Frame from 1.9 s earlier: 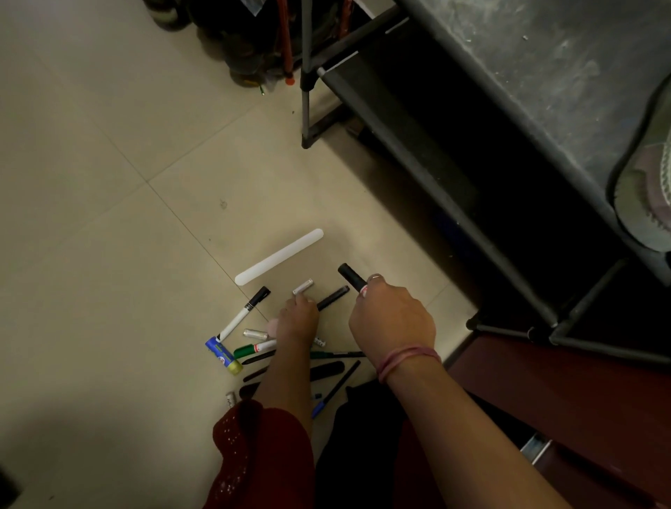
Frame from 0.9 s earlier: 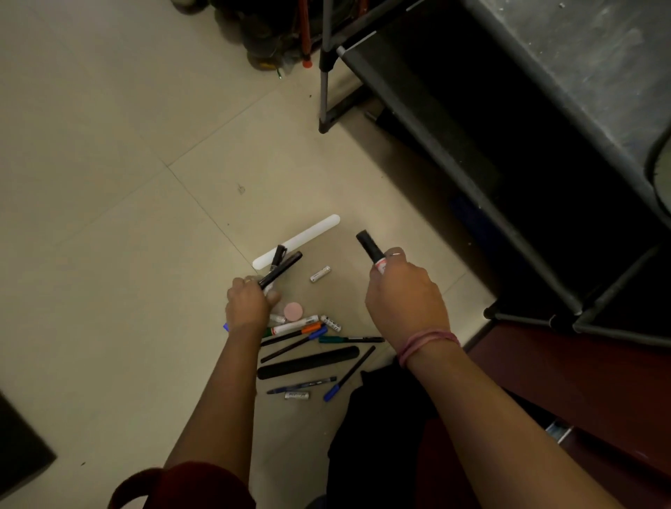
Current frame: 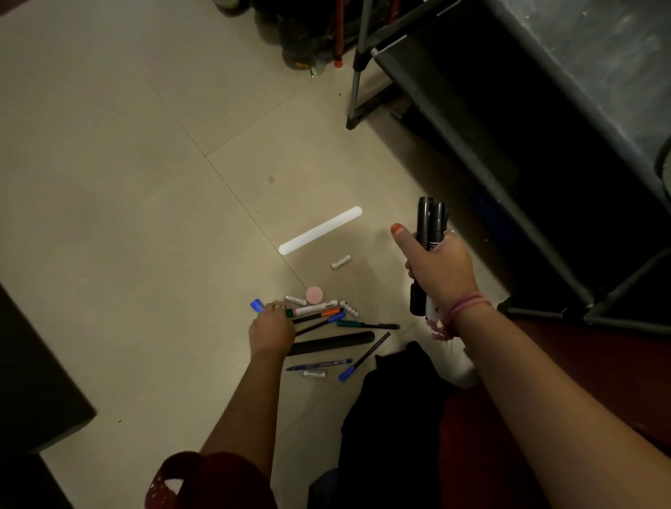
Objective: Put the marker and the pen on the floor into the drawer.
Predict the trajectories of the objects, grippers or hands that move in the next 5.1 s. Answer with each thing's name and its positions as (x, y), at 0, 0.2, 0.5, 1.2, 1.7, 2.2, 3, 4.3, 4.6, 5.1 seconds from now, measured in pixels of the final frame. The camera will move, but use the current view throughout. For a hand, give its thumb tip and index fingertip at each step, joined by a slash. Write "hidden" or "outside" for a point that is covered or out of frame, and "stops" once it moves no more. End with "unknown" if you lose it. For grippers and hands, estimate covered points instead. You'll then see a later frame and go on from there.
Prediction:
white marker with black cap: (436, 252) (433, 250) (424, 243) (408, 240) (504, 304) outside outside outside outside outside
black marker: (421, 255) (421, 257) (418, 257) (396, 248) (454, 265) outside outside outside (535, 506) (552, 504)
white marker with green cap: (311, 309) (311, 309) (314, 306) (316, 301) (371, 291) hidden hidden outside outside outside
left hand: (282, 319)/(283, 311) (283, 312)/(289, 306) (287, 309)/(291, 303) (298, 316)/(292, 305) (359, 303)/(358, 286) unknown
right hand: (396, 225)/(410, 242) (390, 231)/(408, 245) (385, 234)/(405, 242) (376, 234)/(401, 240) (529, 249)/(513, 272) unknown

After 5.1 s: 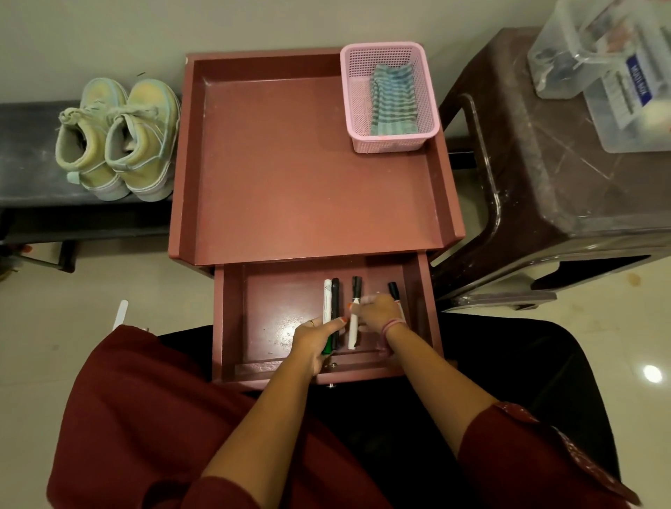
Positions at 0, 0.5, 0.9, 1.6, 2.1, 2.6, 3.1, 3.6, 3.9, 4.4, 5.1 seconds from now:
white marker with black cap: (354, 313) (390, 298) (398, 299) (398, 299) (398, 299) (398, 299) (398, 299) (398, 299) hidden hidden hidden
black marker: (335, 311) (338, 317) (345, 317) (389, 297) (392, 298) (392, 298) (392, 298) (392, 298) hidden hidden hidden
white marker with green cap: (327, 315) (330, 318) (335, 316) (330, 314) (365, 312) (383, 309) (385, 313) (376, 355) hidden hidden hidden
left hand: (347, 321)/(342, 321) (349, 325)/(343, 324) (351, 321)/(349, 319) (330, 326)/(338, 328) (340, 322)/(343, 323) (303, 332)/(309, 327) (290, 327)/(294, 324) (216, 304)/(221, 295) (99, 305)/(105, 293) outside (124, 420)/(126, 417)
right hand: (353, 308)/(358, 314) (393, 301)/(397, 290) (342, 309)/(344, 309) (391, 302)/(396, 294) (362, 309)/(367, 311) (389, 310)/(394, 306) (382, 317)/(389, 316) (338, 292)/(349, 308) (205, 289)/(213, 301) outside (44, 365)/(53, 363)

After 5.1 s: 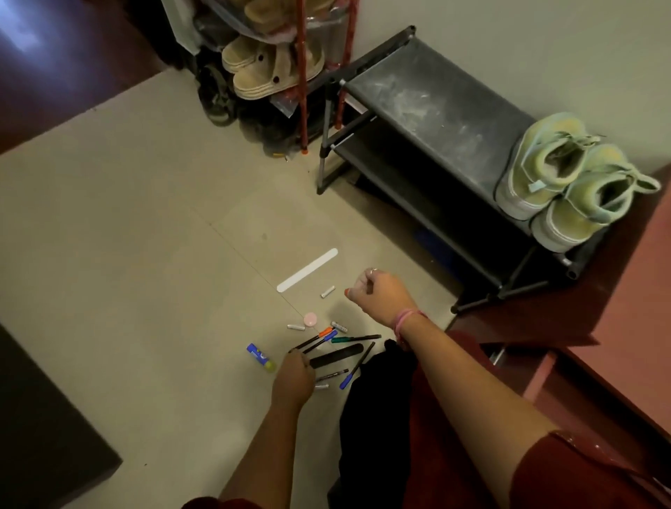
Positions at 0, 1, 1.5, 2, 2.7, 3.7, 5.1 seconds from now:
blue patterned pen: (328, 377) (328, 377) (331, 265) (372, 255) (377, 251) (384, 242) hidden
black pen with blue cap: (358, 365) (358, 365) (358, 365) (358, 365) (355, 328) (384, 240) (357, 248)
black pen with green cap: (355, 338) (355, 338) (355, 338) (355, 338) (355, 338) (355, 338) (319, 342)
left hand: (305, 366)/(306, 365) (337, 359)/(333, 351) (330, 258)/(336, 259) (343, 373)/(341, 369) (364, 348)/(361, 349) (344, 335)/(341, 326) (304, 347)/(306, 344)
right hand: (349, 291)/(356, 296) (349, 285)/(348, 281) (353, 283)/(347, 272) (370, 260)/(374, 265) (369, 257)/(372, 261) (375, 247)/(378, 256) (353, 257)/(357, 264)

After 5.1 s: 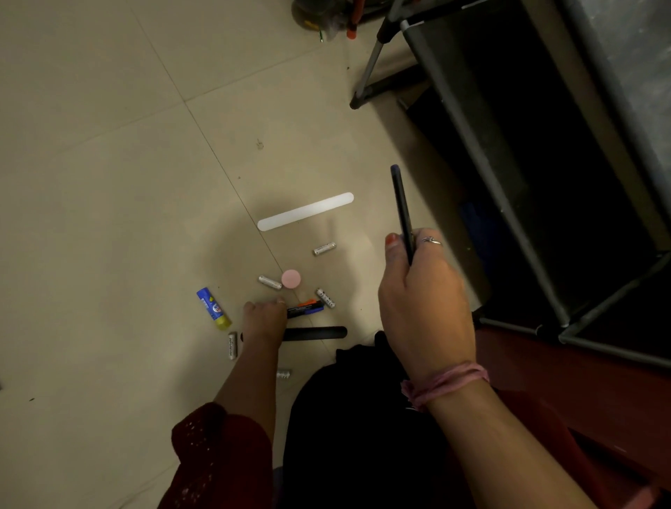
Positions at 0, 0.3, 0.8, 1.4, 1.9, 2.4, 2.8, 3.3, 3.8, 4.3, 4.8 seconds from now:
blue patterned pen: hidden hidden hidden (519, 257) hidden hidden hidden hidden outside outside outside
black pen with blue cap: (404, 218) (395, 219) (423, 225) (540, 289) hidden hidden hidden outside outside outside outside
black pen with blue cap: (295, 314) (295, 320) (309, 320) (438, 370) hidden hidden hidden hidden hidden outside outside
black pen with orange cap: (292, 309) (292, 313) (302, 330) (431, 379) hidden hidden hidden hidden hidden outside outside
black pen with green cap: (295, 311) (297, 317) (307, 325) (339, 293) hidden hidden hidden hidden outside outside outside
left hand: (274, 311)/(277, 307) (283, 323)/(283, 314) (296, 331)/(287, 336) (346, 293)/(354, 287) outside unknown
right hand: (392, 234)/(393, 245) (387, 234)/(388, 243) (412, 232)/(410, 255) (471, 243)/(442, 229) unknown

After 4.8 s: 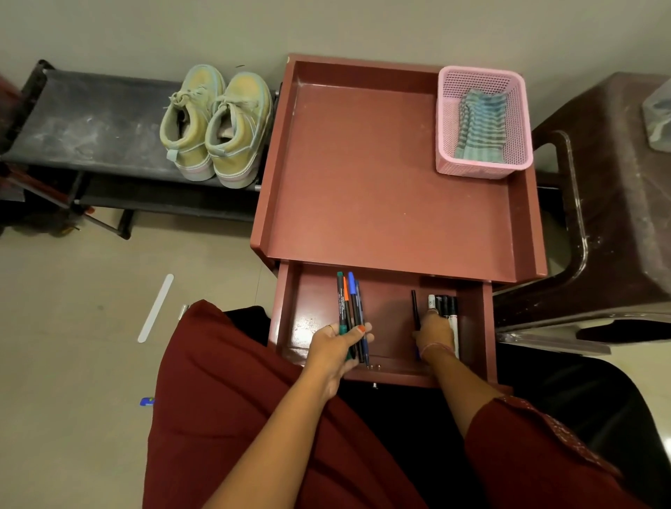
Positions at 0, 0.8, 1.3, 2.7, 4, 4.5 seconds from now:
blue patterned pen: (362, 320) (369, 322) (416, 323) (423, 306) stops
black pen with blue cap: (416, 318) (425, 306) stops
black pen with blue cap: (356, 316) (361, 320) (357, 320) (415, 309) stops
black pen with orange cap: (350, 317) (356, 320) (351, 319) (357, 321) (409, 314) (409, 314)
black pen with green cap: (343, 312) (346, 317) (344, 315) (351, 314) (354, 315) (393, 316)
left hand: (363, 329)/(364, 324) (367, 333)/(367, 328) (365, 331)/(365, 325) (367, 329)/(367, 327) (360, 338)/(368, 333) (351, 325)/(345, 316)
right hand: (425, 331)/(430, 321) (370, 318)/(369, 314) (420, 322)/(426, 316) (375, 310)/(377, 319) (364, 310)/(361, 321) (389, 317)/(393, 321)

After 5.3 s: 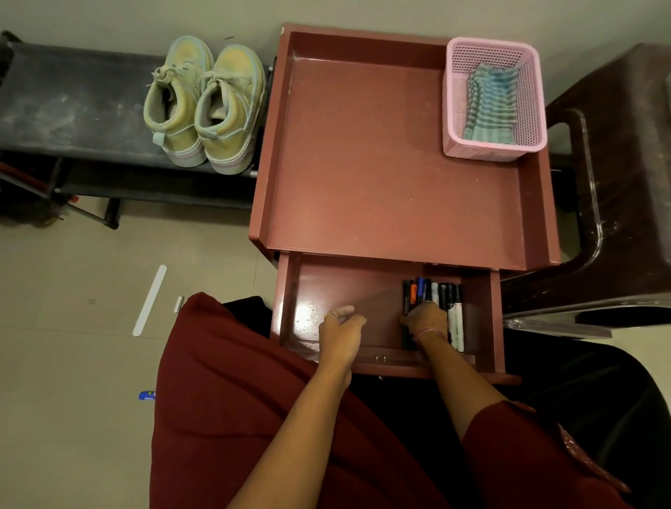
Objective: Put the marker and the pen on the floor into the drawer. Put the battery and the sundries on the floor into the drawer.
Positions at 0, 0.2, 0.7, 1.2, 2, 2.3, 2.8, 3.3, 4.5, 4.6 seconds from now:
black pen with green cap: (406, 312) (403, 313) (405, 311) (407, 313) (397, 345) hidden hidden hidden hidden hidden
left hand: (360, 319)/(356, 310) (358, 318)/(354, 309) (353, 324)/(348, 310) (354, 321)/(348, 309) (301, 307)/(300, 289) (164, 300)/(169, 282) (79, 376)/(87, 367) (182, 403)/(186, 394) (193, 388)/(193, 388) (188, 396)/(188, 403)
right hand: (401, 319)/(411, 320) (403, 319)/(411, 323) (404, 329)/(390, 311) (404, 338)/(402, 312) (331, 302)/(330, 284) (204, 286)/(211, 274) (79, 317)/(91, 311) (124, 337)/(121, 332) (124, 330)/(126, 328) (123, 329)/(125, 328)

